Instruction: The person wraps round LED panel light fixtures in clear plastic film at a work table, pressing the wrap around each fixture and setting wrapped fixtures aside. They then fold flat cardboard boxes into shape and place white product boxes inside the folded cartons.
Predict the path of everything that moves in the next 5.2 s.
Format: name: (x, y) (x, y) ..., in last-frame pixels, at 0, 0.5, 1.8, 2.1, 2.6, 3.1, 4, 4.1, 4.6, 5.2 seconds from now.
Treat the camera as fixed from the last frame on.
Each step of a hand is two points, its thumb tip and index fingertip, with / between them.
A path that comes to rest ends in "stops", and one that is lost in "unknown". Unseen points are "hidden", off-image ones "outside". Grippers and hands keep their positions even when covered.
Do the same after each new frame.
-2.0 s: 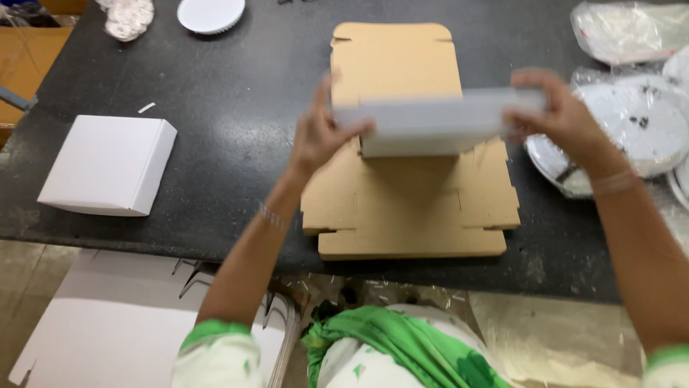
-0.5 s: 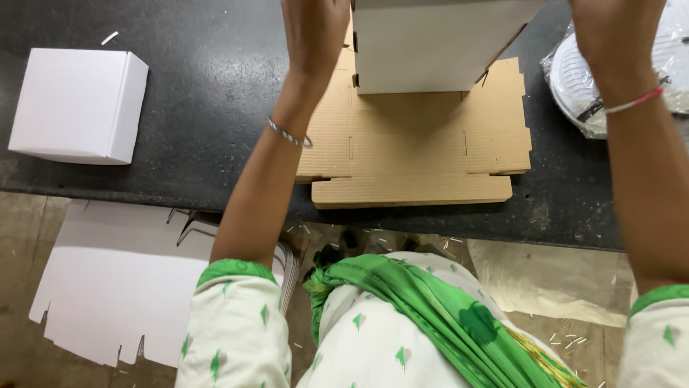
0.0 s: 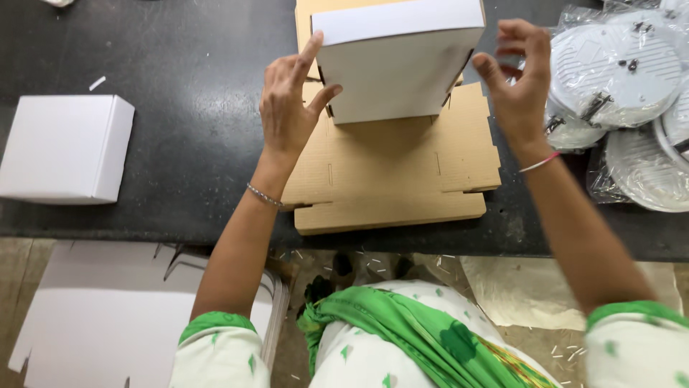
white cardboard box: (396, 61) (399, 61) (393, 185) (389, 184) (376, 179) (338, 163) (40, 155) (32, 154) (28, 133) (47, 136)
left hand: (343, 87)/(319, 37) (323, 77)/(318, 32) (314, 164)/(321, 166) (302, 164)/(309, 167) (299, 227)/(312, 205) (305, 238)/(303, 216) (15, 183)/(15, 206) (71, 175)/(12, 205) (102, 165)/(23, 162) (178, 171)/(136, 165)
right hand: (466, 65)/(496, 32) (467, 121)/(468, 115) (459, 187)/(446, 161) (454, 195)/(444, 163) (442, 205)/(441, 161) (420, 161)/(406, 152) (429, 238)/(425, 227) (427, 241)/(424, 230) (423, 246)/(421, 236) (478, 192)/(488, 179)

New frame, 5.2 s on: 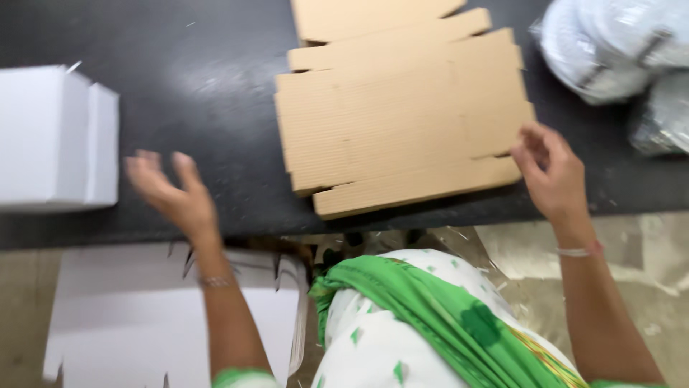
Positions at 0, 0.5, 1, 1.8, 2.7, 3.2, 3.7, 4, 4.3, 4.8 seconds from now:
left hand: (181, 161)/(134, 159) (303, 170)/(277, 158) (321, 170)/(320, 158) (401, 146)/(380, 126) (362, 88)/(347, 64) (348, 49)/(349, 60) (285, 87)/(299, 83) (331, 218)/(331, 214) (396, 215)/(387, 187) (392, 189)/(377, 160)
right hand: (513, 152)/(522, 137) (503, 144)/(532, 117) (510, 130)/(506, 118) (442, 122)/(437, 114) (436, 65)/(450, 34) (440, 29)/(436, 44) (506, 38)/(477, 53) (550, 152)/(523, 156) (453, 207)/(457, 193) (442, 191)/(424, 180)

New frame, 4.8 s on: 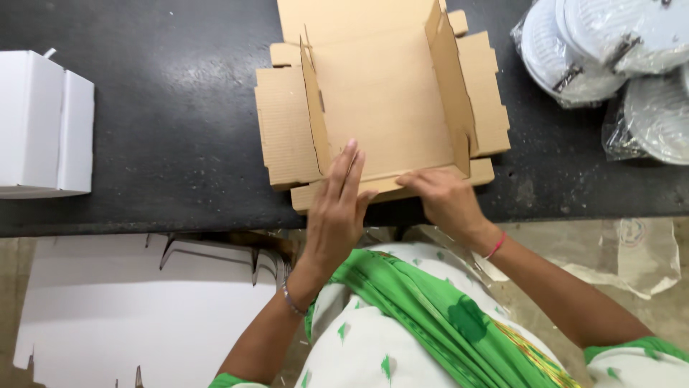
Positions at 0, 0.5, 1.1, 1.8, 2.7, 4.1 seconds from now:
brown and white die-cut box blank: (377, 81) (382, 71) (381, 99) (393, 114) (388, 116) (390, 91)
left hand: (366, 187)/(352, 157) (294, 27)/(316, 30) (297, 54)/(318, 64) (291, 82)/(322, 85) (294, 89)/(325, 92) (340, 107)/(313, 90)
right hand: (420, 190)/(402, 179) (422, 171)/(411, 167) (427, 192)/(412, 185) (479, 49)/(482, 39) (459, 45)/(448, 48) (409, 193)/(384, 184)

